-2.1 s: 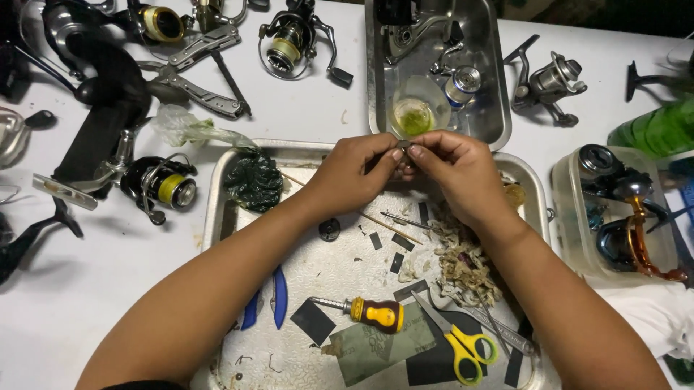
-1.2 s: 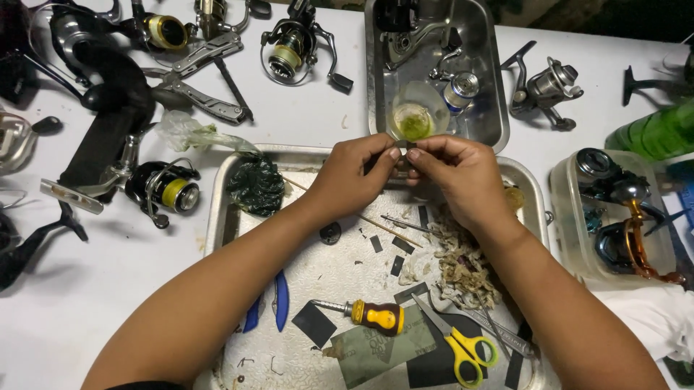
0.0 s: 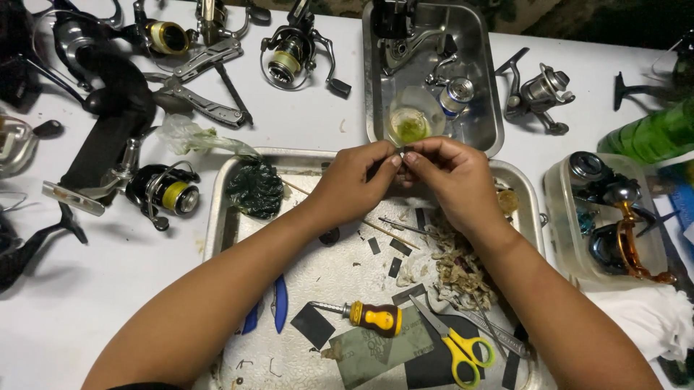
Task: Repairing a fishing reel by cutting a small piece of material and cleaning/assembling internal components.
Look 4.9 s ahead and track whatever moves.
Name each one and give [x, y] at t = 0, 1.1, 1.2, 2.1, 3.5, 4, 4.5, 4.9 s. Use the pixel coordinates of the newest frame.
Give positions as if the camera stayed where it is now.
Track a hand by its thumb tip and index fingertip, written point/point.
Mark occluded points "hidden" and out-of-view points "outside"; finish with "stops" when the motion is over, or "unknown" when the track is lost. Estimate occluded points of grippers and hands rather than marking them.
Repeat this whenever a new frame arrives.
small dark sandpaper piece: [406, 149] [410, 146] [416, 140] [415, 140] [414, 142] [411, 144] [409, 146] [415, 139]
right hand: [405, 156]/[408, 147] [408, 154]/[405, 147] [411, 148]/[407, 150] [410, 149]/[411, 146] [411, 149]/[403, 150] [412, 153]/[407, 139] [404, 159]/[403, 142] [417, 144]/[408, 144]

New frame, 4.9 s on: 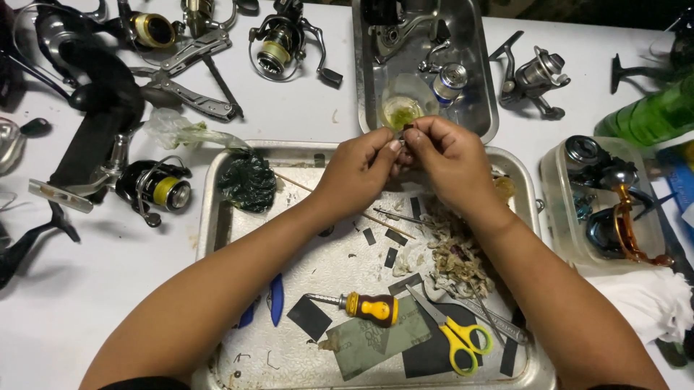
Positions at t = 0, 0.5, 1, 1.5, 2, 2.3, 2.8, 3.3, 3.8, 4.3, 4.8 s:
small dark sandpaper piece: [408, 128] [401, 131] [386, 116] [397, 135] [400, 131] [394, 130] [399, 134] [391, 136] [399, 133] [390, 128] [388, 127]
small round metal reel part: [401, 142] [398, 138] [387, 125] [398, 142] stops
left hand: [397, 143]/[403, 159] [394, 141]/[394, 136] [379, 122]/[382, 116] [394, 142]/[399, 128] [393, 136]/[393, 123] [392, 137]/[392, 124] [392, 144]/[391, 131] [389, 147]/[393, 134] [393, 134]/[392, 120] [393, 139]/[392, 135] [390, 139]/[392, 136]
right hand: [410, 133]/[401, 133] [405, 132]/[401, 129] [399, 143]/[395, 128] [399, 146]/[401, 134] [402, 144]/[406, 138] [405, 141]/[407, 132] [402, 148]/[400, 141] stops

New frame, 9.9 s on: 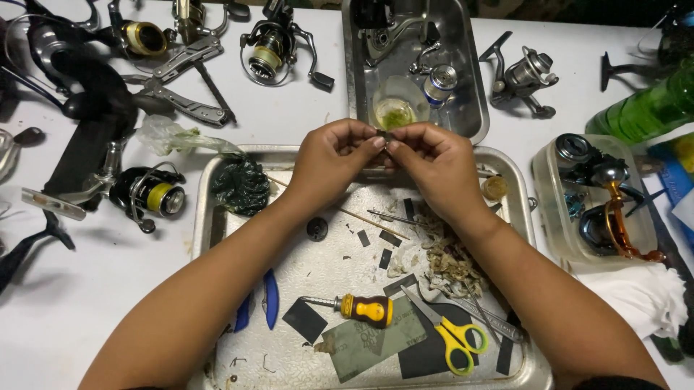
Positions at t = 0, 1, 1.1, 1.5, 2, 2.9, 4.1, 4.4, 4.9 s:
left hand: [381, 144]/[377, 135] [377, 143]/[376, 134] [378, 145]/[377, 135] [383, 153]/[382, 137] [373, 138]/[375, 134] [377, 150]/[380, 148] [379, 142]/[385, 154] [381, 143]/[386, 152] [386, 148]/[388, 148]

